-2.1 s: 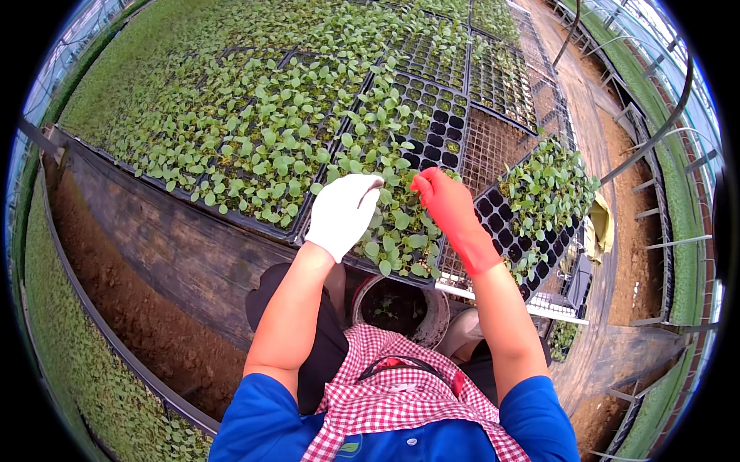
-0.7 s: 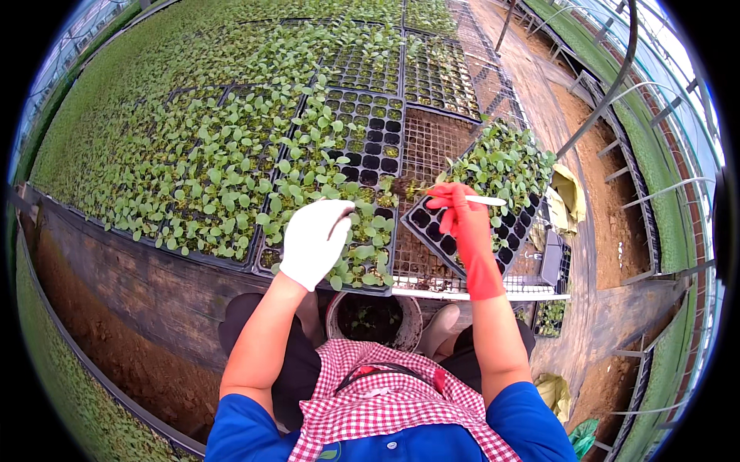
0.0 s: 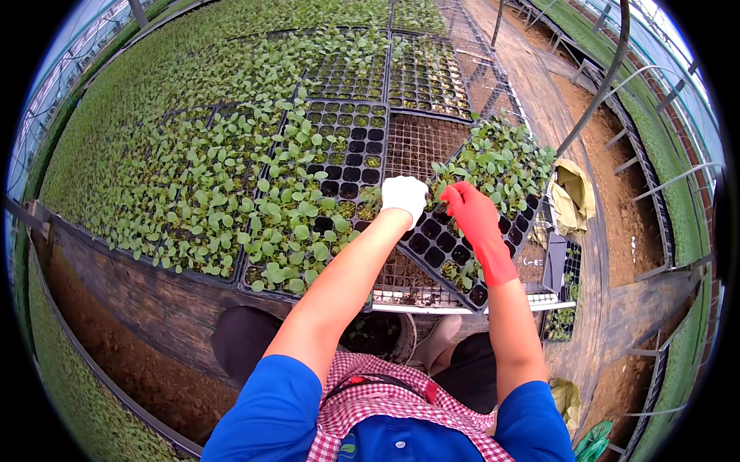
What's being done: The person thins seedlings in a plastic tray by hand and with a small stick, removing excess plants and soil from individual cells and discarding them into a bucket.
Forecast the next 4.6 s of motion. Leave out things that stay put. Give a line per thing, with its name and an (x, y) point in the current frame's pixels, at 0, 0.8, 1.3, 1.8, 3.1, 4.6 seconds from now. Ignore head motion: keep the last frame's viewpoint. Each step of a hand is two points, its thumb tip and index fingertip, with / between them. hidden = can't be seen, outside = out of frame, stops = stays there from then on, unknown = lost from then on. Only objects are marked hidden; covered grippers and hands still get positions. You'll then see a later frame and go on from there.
small metal stick tool: (432, 193) (364, 194) (370, 192) hidden hidden (391, 209)
seedling with soil plug: hidden hidden hidden (355, 218) (444, 210) hidden
left hand: (424, 200)/(419, 198) (328, 254)/(320, 246) (331, 254)/(324, 246) (331, 252)/(325, 244) (426, 238)/(422, 228) (334, 268)/(330, 260)
right hand: (449, 189)/(447, 196) (363, 189)/(364, 196) (371, 178)/(367, 189) (354, 198)/(358, 201) (460, 202)/(458, 206) (381, 207)/(378, 217)

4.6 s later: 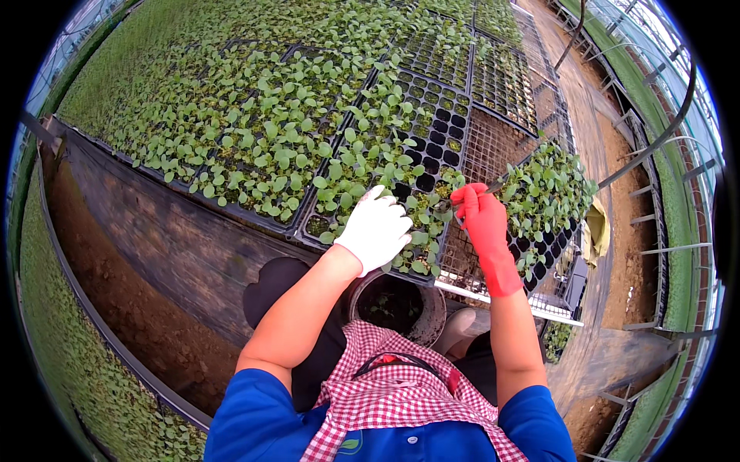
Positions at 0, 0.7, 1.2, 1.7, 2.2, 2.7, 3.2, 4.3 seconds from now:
small metal stick tool: (474, 194) (447, 176) (510, 184) (546, 233) (543, 232) (502, 229) hidden (570, 270)
seedling with soil plug: hidden (419, 204) (453, 185) (516, 227) (518, 233) hidden hidden hidden
seedling with soil plug: hidden hidden hidden hidden hidden hidden (427, 228) (531, 239)
left hand: (406, 237)/(401, 227) (402, 230)/(399, 220) (411, 232)/(416, 216) (486, 261)/(486, 249) (489, 239)/(492, 232) (446, 273)/(447, 258) (422, 279)/(424, 257) (492, 266)/(502, 260)
right hand: (466, 189)/(458, 198) (437, 175)/(430, 188) (508, 174)/(488, 183) (545, 224)/(531, 232) (538, 227)/(531, 230) (500, 222)/(489, 227) (439, 208)/(440, 214) (575, 260)/(559, 256)

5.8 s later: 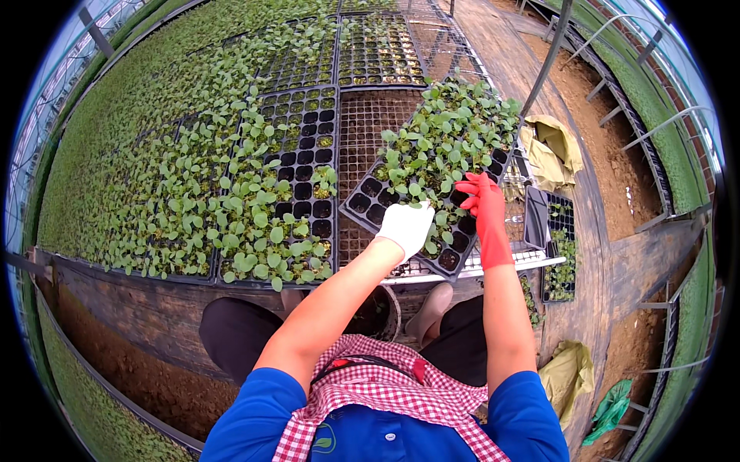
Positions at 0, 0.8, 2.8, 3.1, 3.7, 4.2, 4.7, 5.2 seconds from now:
small metal stick tool: (481, 185) (463, 207) hidden hidden (433, 173) (372, 177) (328, 180) (409, 168)
seedling with soil plug: hidden hidden hidden hidden hidden hidden (289, 191) (370, 178)
left hand: (419, 223)/(426, 211) (398, 272)/(402, 259) (379, 226)/(375, 213) (377, 216)/(381, 207) (375, 242)/(377, 236) (332, 293)/(334, 283) (332, 297)/(333, 287) (342, 239)/(341, 228)
right hand: (482, 172)/(468, 177) (460, 197)/(449, 203) (407, 180)/(405, 185) (413, 171)/(409, 179) (414, 166)/(407, 171) (290, 175)/(299, 177) (318, 174)/(311, 182) (401, 158)/(392, 168)

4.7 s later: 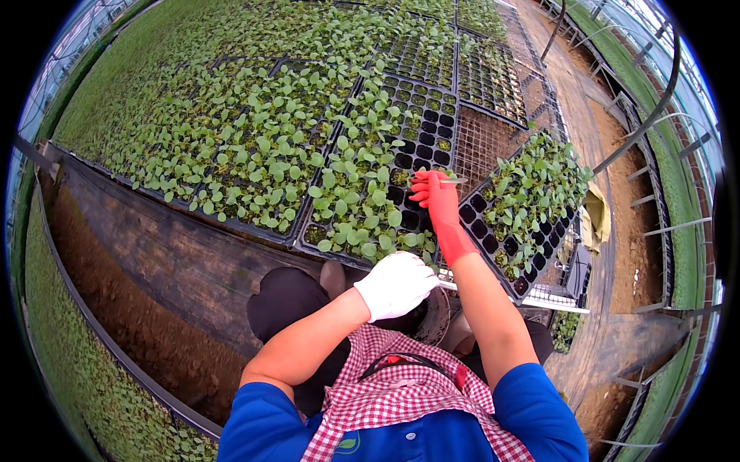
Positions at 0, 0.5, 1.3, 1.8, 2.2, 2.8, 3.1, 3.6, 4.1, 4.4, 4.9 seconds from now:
small metal stick tool: (437, 181) (514, 198) (516, 196) (542, 218) (495, 242) (415, 145) (386, 128) (440, 162) (516, 210) (511, 212) (502, 216)
seedling with soil plug: (400, 178) (487, 196) (495, 198) (491, 200) hidden hidden hidden hidden hidden hidden hidden
seedling with soil plug: hidden hidden hidden hidden hidden hidden (379, 147) (393, 150) (484, 207) (476, 207) (478, 203)
left hand: (425, 293)/(429, 283) (447, 242)/(448, 231) (465, 203)/(458, 197) (461, 215)/(457, 210) (432, 323)/(427, 319) (417, 318)/(409, 312) (419, 321)/(410, 313) (418, 322)/(413, 314) (459, 273)/(461, 257) (446, 224)/(448, 212) (456, 223)/(452, 216)
right hand: (431, 172)/(418, 176) (512, 188)/(499, 193) (510, 188)/(499, 194) (543, 208)/(530, 210) (489, 237)/(483, 240) (412, 140)/(407, 148) (380, 137)/(390, 141) (438, 150)/(421, 153) (514, 200)/(498, 206) (490, 200)/(486, 203) (497, 211)/(489, 212)

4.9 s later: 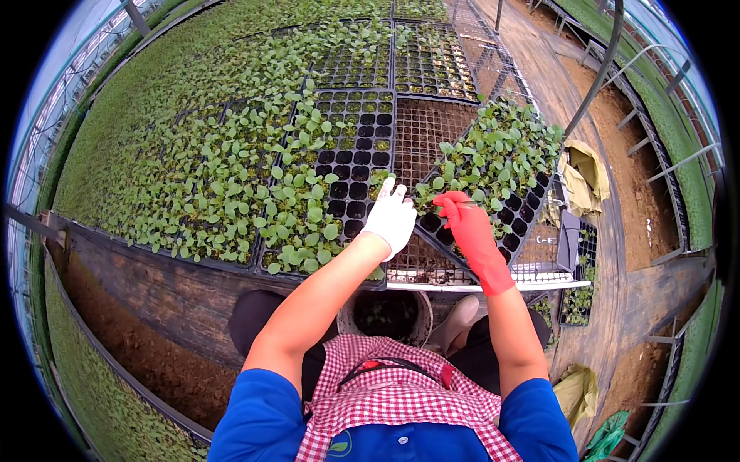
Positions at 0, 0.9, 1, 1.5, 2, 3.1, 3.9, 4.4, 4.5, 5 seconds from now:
small metal stick tool: (456, 203) (387, 163) (380, 160) (351, 144) hidden (492, 196) (476, 220) (470, 234) (472, 236) (470, 244)
seedling with soil plug: hidden hidden hidden (325, 154) (323, 153) (440, 199) (442, 214) (439, 213) (439, 213) hidden
left hand: (410, 221)/(408, 214) (400, 326)/(395, 325) stops
right hand: (447, 200)/(441, 202) (319, 131)/(322, 138) (315, 132)/(321, 138) (341, 139)/(334, 146) (337, 136)/(331, 143) (485, 185)/(468, 193) (459, 218)/(454, 216) (457, 230)/(451, 225) (456, 231)/(450, 224) (454, 245)/(450, 235)

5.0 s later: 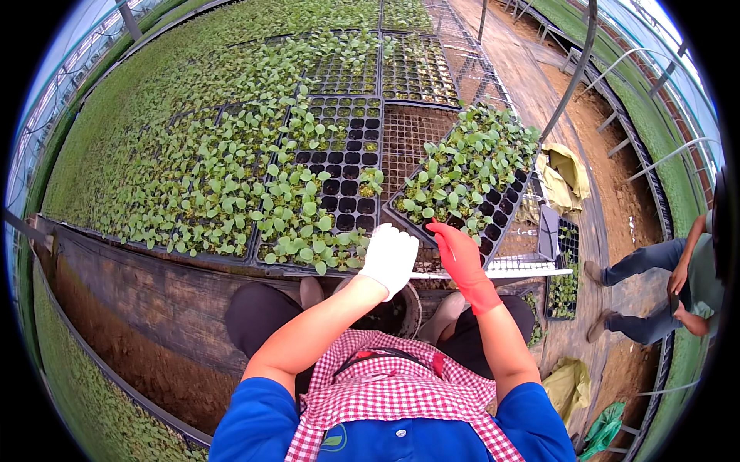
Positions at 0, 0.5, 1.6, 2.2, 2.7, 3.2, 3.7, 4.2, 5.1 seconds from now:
small metal stick tool: (453, 233) (452, 240) (375, 205) (491, 215) (474, 211) (487, 211) hidden hidden (348, 194)
seedling with soil plug: hidden hidden (342, 222) (449, 220) (447, 223) hidden hidden hidden hidden
left hand: (408, 253)/(406, 250) (398, 313)/(403, 305) (398, 316)/(395, 313) (423, 281)/(423, 267) (422, 235)/(418, 228) (424, 259)/(417, 257) (394, 313)/(392, 308) (392, 317)/(392, 310) (391, 319)/(393, 311)
right hand: (438, 235)/(433, 226) (446, 233)/(438, 232) (363, 198)/(353, 210) (482, 204)/(468, 214) (461, 209)/(458, 215) (476, 202)/(468, 206) (318, 178)/(321, 186) (330, 188)/(325, 195) (342, 189)/(331, 195)

